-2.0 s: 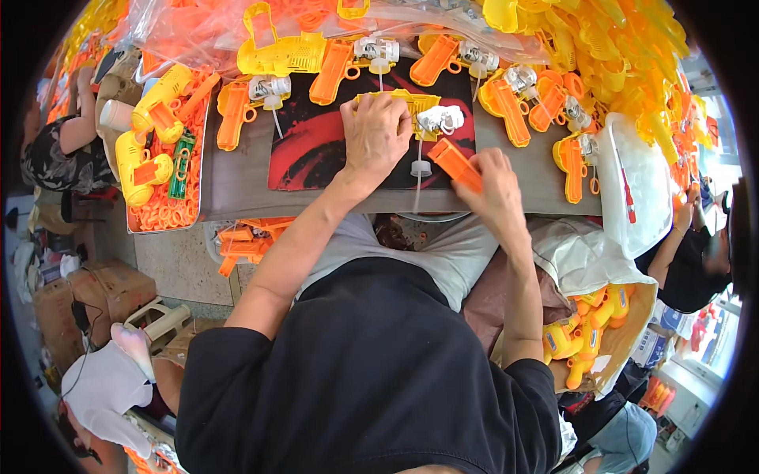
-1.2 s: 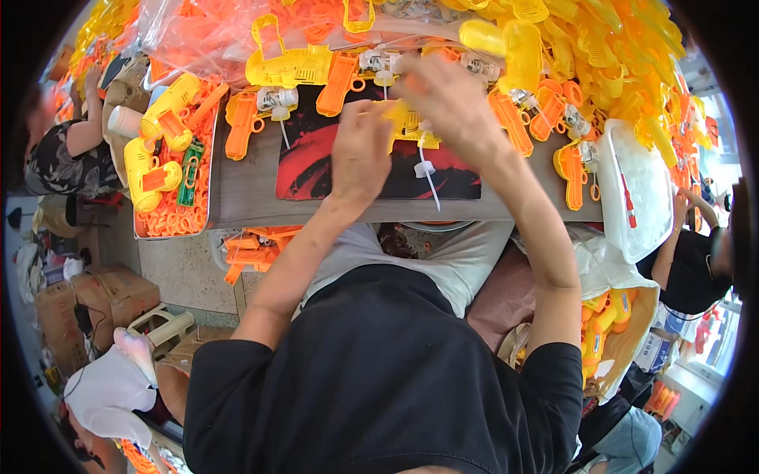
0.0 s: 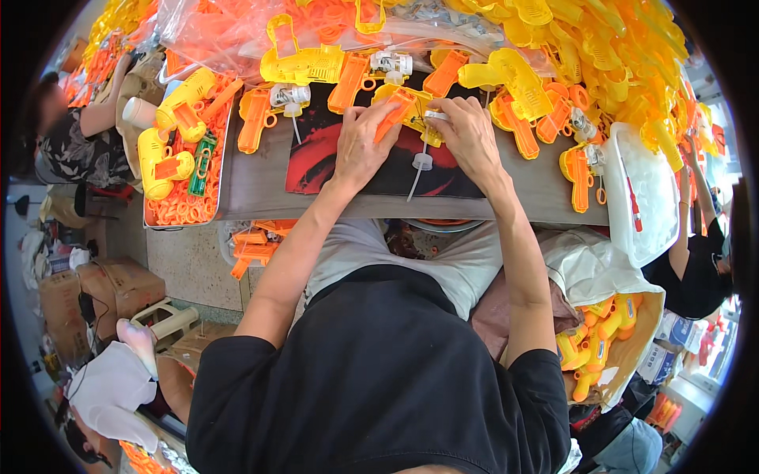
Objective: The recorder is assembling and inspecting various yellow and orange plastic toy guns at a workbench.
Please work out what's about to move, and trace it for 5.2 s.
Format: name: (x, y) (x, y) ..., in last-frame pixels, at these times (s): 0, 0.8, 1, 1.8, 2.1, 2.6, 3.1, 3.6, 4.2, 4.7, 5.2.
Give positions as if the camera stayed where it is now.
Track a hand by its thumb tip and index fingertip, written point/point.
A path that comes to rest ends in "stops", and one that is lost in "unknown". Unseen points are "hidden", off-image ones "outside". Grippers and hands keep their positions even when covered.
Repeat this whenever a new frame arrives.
yellow gun shell half with solid grip: (410, 107) (407, 110) (409, 111) (424, 124) (425, 118) (429, 114) (432, 116) (432, 118) (434, 116) (423, 121) (439, 121)
white bubble mechanism with tube: (436, 117) (435, 122) (438, 122) (415, 98) (404, 106) (409, 107) (416, 109) (414, 111) (418, 110) (408, 102) (429, 106)
orange grip insert: (393, 116) (385, 115) (389, 116) (372, 147) (376, 149) (371, 158) (372, 160) (370, 161) (372, 161) (369, 154) (378, 141)
left hand: (397, 129)/(395, 106) (391, 136)/(390, 115) (394, 136)/(393, 115) (416, 118)/(424, 89) (410, 120)/(415, 92) (408, 119)/(416, 92) (405, 119)/(418, 93) (406, 119)/(418, 92) (407, 119)/(421, 93) (410, 116)/(417, 85) (418, 114)/(436, 89)
right hand: (433, 121)/(433, 106) (449, 133)/(453, 105) (448, 136)/(451, 116) (443, 124)/(444, 125) (422, 135)/(427, 128) (415, 131)/(417, 125) (419, 137)/(417, 123) (411, 143)/(411, 129) (414, 138)/(413, 122) (419, 144)/(443, 96) (420, 135)/(450, 90)

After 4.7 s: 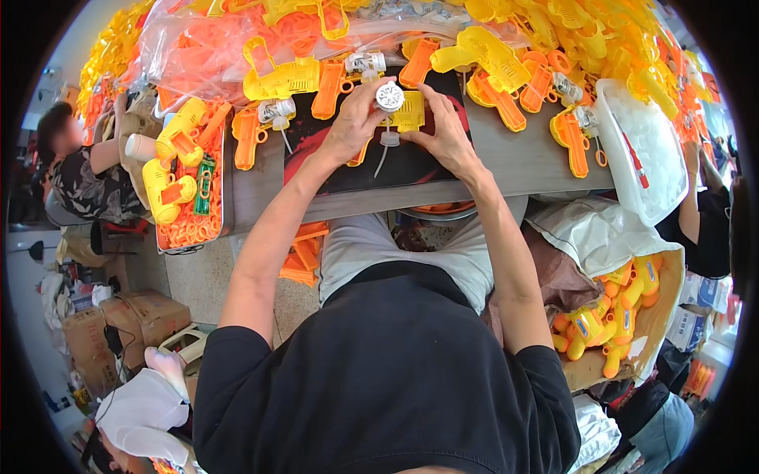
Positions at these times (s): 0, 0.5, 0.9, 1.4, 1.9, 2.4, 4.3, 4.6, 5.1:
yellow gun shell half with solid grip: (407, 113) (419, 109) (418, 109) (414, 108) (406, 140) (409, 138) (371, 119) (371, 116) (364, 116)
white bubble mechanism with tube: (389, 97) (408, 97) (411, 94) (411, 93) (409, 125) (411, 121) (428, 122) (431, 118) (416, 117)
orange grip insert: (358, 152) (362, 138) (364, 137) (359, 140) (361, 158) (365, 159) hidden hidden (372, 139)
left hand: (393, 110)/(394, 78) (398, 106)/(411, 79) (400, 107)/(415, 84) (400, 103)/(409, 79) (399, 138)/(414, 114) (405, 136)/(412, 107) (425, 133)/(430, 111) (423, 130)/(428, 109) (327, 142)/(321, 126)
right hand: (407, 135)/(422, 85) (403, 125)/(426, 78) (406, 125)/(430, 78) (403, 124)/(424, 75) (484, 141)/(496, 124) (560, 130)/(571, 125) outside (448, 21)/(452, 15) (459, 128)/(456, 124)

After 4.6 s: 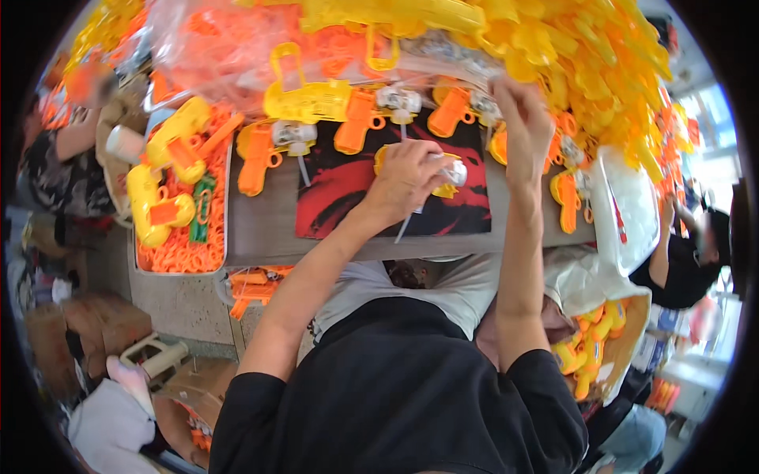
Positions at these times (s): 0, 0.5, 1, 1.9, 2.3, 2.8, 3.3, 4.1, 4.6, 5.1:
yellow gun shell half with solid grip: (389, 160) (395, 167) (395, 167) (395, 167) (392, 161) (408, 162) (411, 158) (397, 160) (396, 166) (388, 161)
white bubble mechanism with tube: (451, 173) (439, 171) (439, 171) (439, 171) (439, 171) (434, 168) (434, 167) (435, 166) (429, 166) (422, 165)
orange grip insert: hidden (394, 188) (394, 188) (394, 188) (398, 170) (386, 197) (387, 202) (395, 186) (400, 175) (401, 166)
small orange ring trigger: hidden hidden hidden (439, 227) (457, 217) (423, 198) (417, 188) hidden hidden hidden
left hand: (442, 183)/(450, 164) (356, 190)/(356, 173) (207, 197)/(206, 186) (428, 234)/(428, 219) (420, 211)/(405, 188) (394, 172)/(397, 150) (408, 175)/(393, 162) (426, 195)/(421, 183) (415, 211)/(425, 193) (422, 199)/(433, 188)
right hand: (497, 87)/(497, 78) (472, 184)/(468, 178) (471, 187)/(468, 181) (444, 233)/(437, 228) (450, 227)/(455, 220) (415, 208)/(423, 191) (416, 207)/(411, 187) (429, 170)/(437, 152) (422, 169)/(432, 151) (421, 169)/(428, 151)

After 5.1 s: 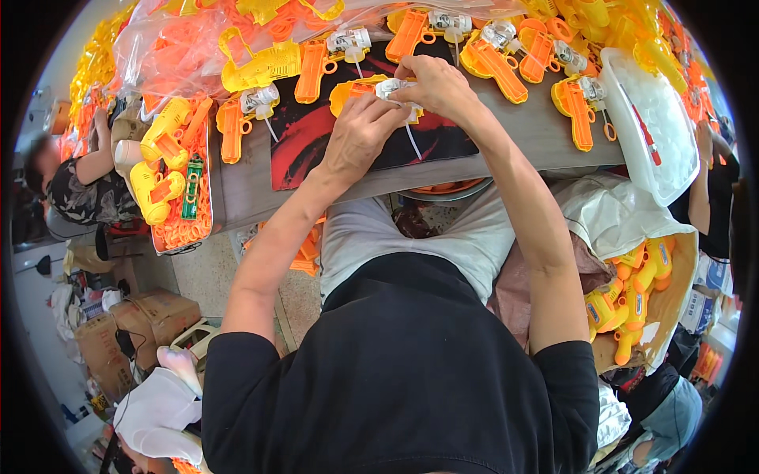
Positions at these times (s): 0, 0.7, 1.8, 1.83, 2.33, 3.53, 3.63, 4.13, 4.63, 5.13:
yellow gun shell half with solid grip: (353, 95) (355, 92) (354, 97) (354, 97) (345, 117) (324, 165) stops
white bubble mechanism with tube: (395, 92) (400, 93) (411, 97) (411, 97) (411, 97) (406, 111) stops
orange grip insert: (362, 95) (362, 103) (340, 116) (340, 116) (340, 116) (350, 138) stops
yellow gun shell half with open grip frame: (262, 66) (262, 66) (258, 39) (258, 36) (379, 93) (387, 107) (388, 107) (392, 110) stops
left hand: (398, 126)/(406, 111) (385, 133)/(393, 107) (245, 67)/(243, 59) (238, 60)/(238, 54) (379, 71)/(381, 56) (366, 130)/(386, 91) (366, 129)/(387, 91) (366, 132)/(391, 91) stops
right hand: (394, 97)/(403, 78) (396, 98)/(407, 80) (438, 80)/(429, 68) (443, 81)/(433, 67) (428, 120)/(425, 61) (410, 132)/(407, 76) stops

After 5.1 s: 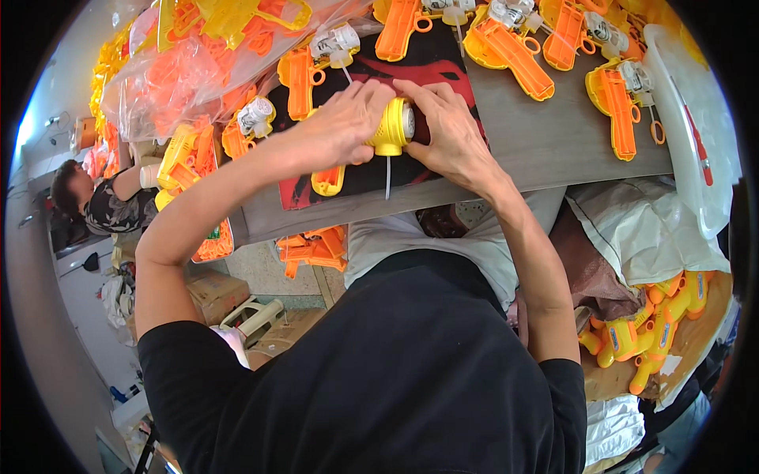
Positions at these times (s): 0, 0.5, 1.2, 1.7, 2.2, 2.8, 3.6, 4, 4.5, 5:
yellow gun shell half with solid grip: (327, 191) (327, 187) (327, 190) (342, 179) (376, 100) (378, 107) (375, 122) (364, 122) (323, 61) (319, 75)
white bubble mechanism with tube: (408, 121) (410, 120) (409, 122) (433, 116) hidden hidden hidden hidden (272, 35) (277, 61)
orange grip insert: (328, 178) (323, 179) (327, 177) (319, 179) (310, 182) (305, 191) hidden hidden (315, 197) (322, 154)
yellow gun shell half with open grip frame: (388, 124) (388, 125) (390, 127) (408, 119) (379, 123) (379, 132) (378, 140) (367, 149) (288, 91) (290, 108)
small orange ring trigger: hidden hidden hidden hidden (357, 160) hidden hidden hidden (333, 122) (328, 109)
left hand: (364, 145)/(391, 98) (364, 147)/(385, 103) (364, 147)/(392, 101) (380, 142)/(407, 94) (350, 135)/(329, 97) (357, 136)/(355, 102) (382, 166)/(352, 108) (355, 175)/(328, 113) (339, 121)/(302, 61) (332, 117)/(282, 79)
right hand: (413, 138)/(401, 82) (414, 144)/(400, 88) (415, 144)/(401, 86) (394, 135)/(406, 91) (402, 150)/(412, 99) (404, 155)/(412, 101) (380, 152)/(389, 87) (395, 174)/(395, 99) (397, 157)/(400, 94) (391, 128)/(407, 142)

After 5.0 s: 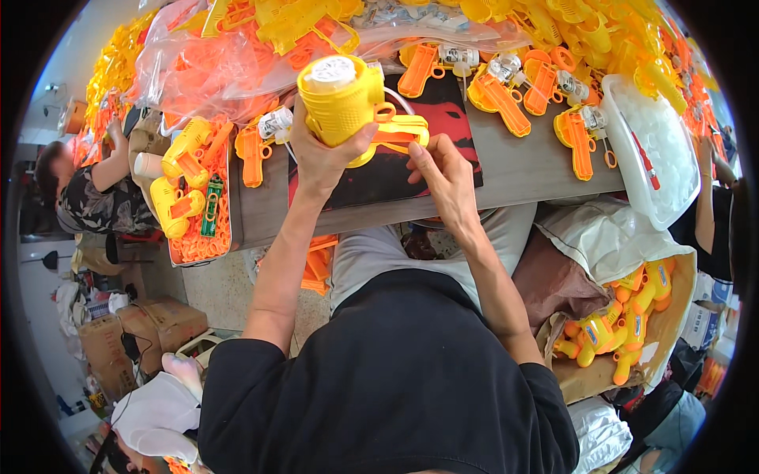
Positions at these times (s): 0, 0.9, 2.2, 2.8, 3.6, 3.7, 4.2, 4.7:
yellow gun shell half with solid grip: (362, 92) (334, 105) (353, 121) (384, 125) (361, 115) (363, 116) (360, 121) (376, 128)
white bubble mechanism with tube: (331, 72) (295, 91) (319, 101) (362, 111) (331, 101) (330, 101) (325, 110) (347, 110)
orange grip insert: (395, 134) (378, 153) (398, 170) (395, 185) (397, 167) (404, 173) hidden hidden
yellow gun shell half with open grip frame: (334, 113) (309, 130) (333, 135) (362, 145) (341, 132) (341, 131) (339, 139) (357, 144)
small orange ring trigger: (384, 113) (364, 127) (376, 144) (379, 145) (384, 145) (385, 145) (385, 148) hidden
left hand: (372, 126)/(335, 87) (350, 140)/(315, 107) (382, 163)/(354, 114) (389, 169)/(377, 126) (369, 146)/(363, 100) (368, 149)/(365, 95) (378, 160)/(362, 94) (386, 167)/(377, 115)
right hand: (412, 145)/(419, 160) (408, 152)/(420, 140) (405, 181)/(419, 140) (384, 149)/(393, 115) (408, 180)/(418, 148) (409, 182)/(419, 149) (404, 186)/(421, 148) (395, 161)/(406, 121)

